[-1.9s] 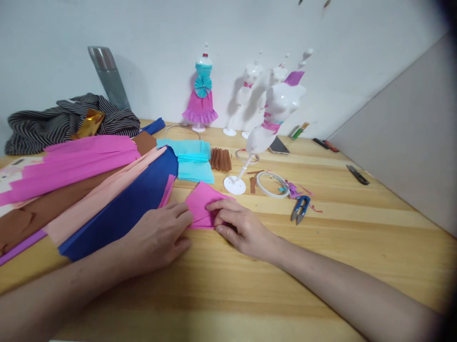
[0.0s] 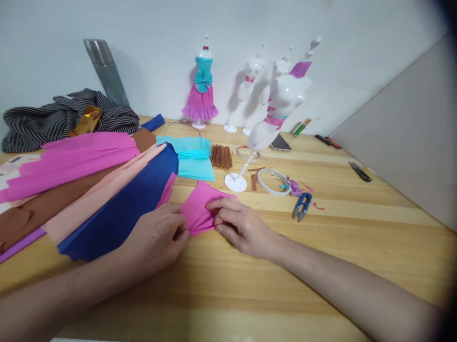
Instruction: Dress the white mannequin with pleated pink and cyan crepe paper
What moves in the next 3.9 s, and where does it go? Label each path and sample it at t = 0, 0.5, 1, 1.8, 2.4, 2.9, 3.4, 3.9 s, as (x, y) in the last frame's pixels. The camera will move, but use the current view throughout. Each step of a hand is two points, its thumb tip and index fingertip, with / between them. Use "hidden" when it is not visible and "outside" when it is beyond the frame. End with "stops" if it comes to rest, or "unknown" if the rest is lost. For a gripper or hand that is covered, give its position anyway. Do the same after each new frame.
small pink crepe paper piece: (201, 207) (201, 206) (202, 207) (208, 199) stops
left hand: (182, 228)/(174, 240) (176, 233)/(185, 243) (173, 236)/(175, 253) (208, 218)/(204, 225) (200, 229)/(209, 226) (199, 224)/(211, 224) (200, 223)/(216, 212) (202, 223)/(214, 221)
right hand: (218, 224)/(218, 233) (218, 225)/(218, 233) (218, 224)/(218, 233) (218, 224)/(219, 232) (217, 222)/(218, 230) (219, 220)/(221, 229) (214, 229)/(208, 216) (213, 226)/(210, 226)

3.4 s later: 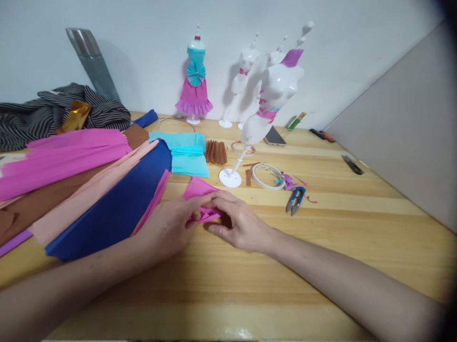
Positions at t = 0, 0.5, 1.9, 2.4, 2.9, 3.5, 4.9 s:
small pink crepe paper piece: (202, 195) (201, 196) (201, 200) (203, 202) (206, 205) (207, 219) (209, 214)
left hand: (194, 220)/(210, 208) (196, 220)/(208, 217) (197, 219)/(196, 233) (196, 219)/(195, 228) (193, 214)/(189, 222) (204, 221)/(203, 222) (204, 214)/(201, 225)
right hand: (208, 225)/(202, 213) (207, 223)/(203, 223) (208, 220)/(204, 219) (210, 218)/(210, 223) (215, 209)/(215, 215) (213, 214)/(212, 208) (218, 210)/(213, 216)

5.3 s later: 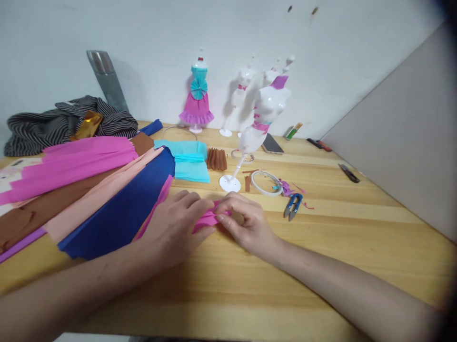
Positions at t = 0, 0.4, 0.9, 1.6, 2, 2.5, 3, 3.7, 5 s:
small pink crepe paper piece: (208, 217) (212, 214) (209, 217) (208, 216) (209, 218) (209, 219) (207, 222) (208, 221) (209, 228)
left hand: (209, 220)/(210, 211) (207, 214)/(206, 225) (207, 217)/(209, 225) (203, 211)/(213, 199) (207, 212)/(213, 213) (208, 210)/(216, 212) (209, 213)/(212, 212) (207, 220)/(213, 204) (211, 220)/(204, 226)
right hand: (219, 213)/(217, 220) (216, 219)/(215, 220) (217, 215)/(218, 223) (219, 209)/(220, 215) (217, 210)/(218, 213) (220, 213)/(220, 211) (220, 214)/(219, 211) (219, 213)/(222, 212) (217, 216)/(223, 214)

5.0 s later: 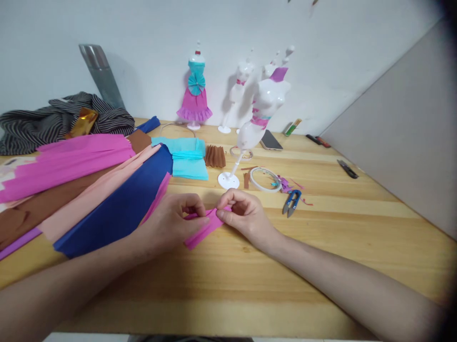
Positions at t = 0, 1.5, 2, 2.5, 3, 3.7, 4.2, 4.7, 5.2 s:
small pink crepe paper piece: (207, 226) (207, 225) (208, 225) (201, 233) (202, 232) (202, 231) (203, 228) (205, 223) (210, 209)
left hand: (209, 217)/(202, 223) (204, 221)/(202, 224) (207, 217)/(198, 220) (214, 221)/(201, 229) (210, 220)/(200, 229) (210, 216)/(199, 226) (205, 203)/(181, 220) (204, 207)/(186, 219) (199, 201)/(192, 198)
right hand: (215, 213)/(221, 211) (216, 213)/(218, 217) (215, 213)/(216, 216) (215, 215)/(210, 214) (213, 217)/(211, 210) (215, 218)/(213, 205) (214, 212)/(216, 209) (217, 208)/(219, 205) (223, 197)/(227, 196)

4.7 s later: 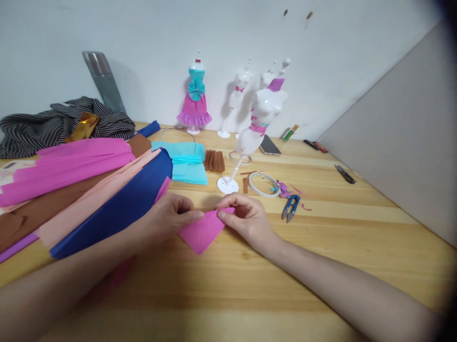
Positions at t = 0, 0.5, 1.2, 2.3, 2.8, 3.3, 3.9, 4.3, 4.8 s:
small pink crepe paper piece: (204, 229) (209, 214) (208, 208) (198, 207) (200, 207) (196, 211) (196, 215) (195, 215) (195, 220)
left hand: (204, 212)/(186, 224) (199, 206)/(192, 203) (193, 197)/(198, 188) (186, 194)/(178, 209) (187, 198)/(191, 206) (198, 192)/(170, 198) (194, 201)/(174, 207) (201, 191)/(174, 201) (199, 202)/(189, 213)
right hand: (216, 213)/(219, 210) (223, 203)/(226, 201) (224, 197)/(227, 195) (208, 188)/(213, 188) (206, 189)/(210, 188) (204, 195)/(207, 193) (203, 199)/(206, 198) (202, 200)/(205, 198) (201, 204)/(203, 204)

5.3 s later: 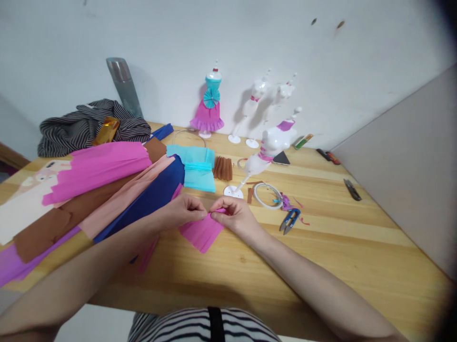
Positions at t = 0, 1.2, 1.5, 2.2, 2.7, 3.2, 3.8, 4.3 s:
small pink crepe paper piece: (204, 230) (206, 228) (204, 226) (220, 207) (226, 199) (224, 196) (222, 198) (226, 193)
left hand: (209, 214)/(202, 221) (208, 215)/(201, 221) (211, 204)/(192, 215) (203, 197)/(194, 206) (241, 187)/(236, 185) (233, 189)/(230, 187) (233, 188)/(228, 184) (236, 194)/(230, 191)
right hand: (210, 215)/(212, 214) (211, 214)/(213, 213) (212, 212)/(213, 210) (238, 195)/(240, 194) (237, 186)/(237, 185) (237, 185)/(238, 186) (237, 192)/(235, 191) (238, 189)/(236, 191)

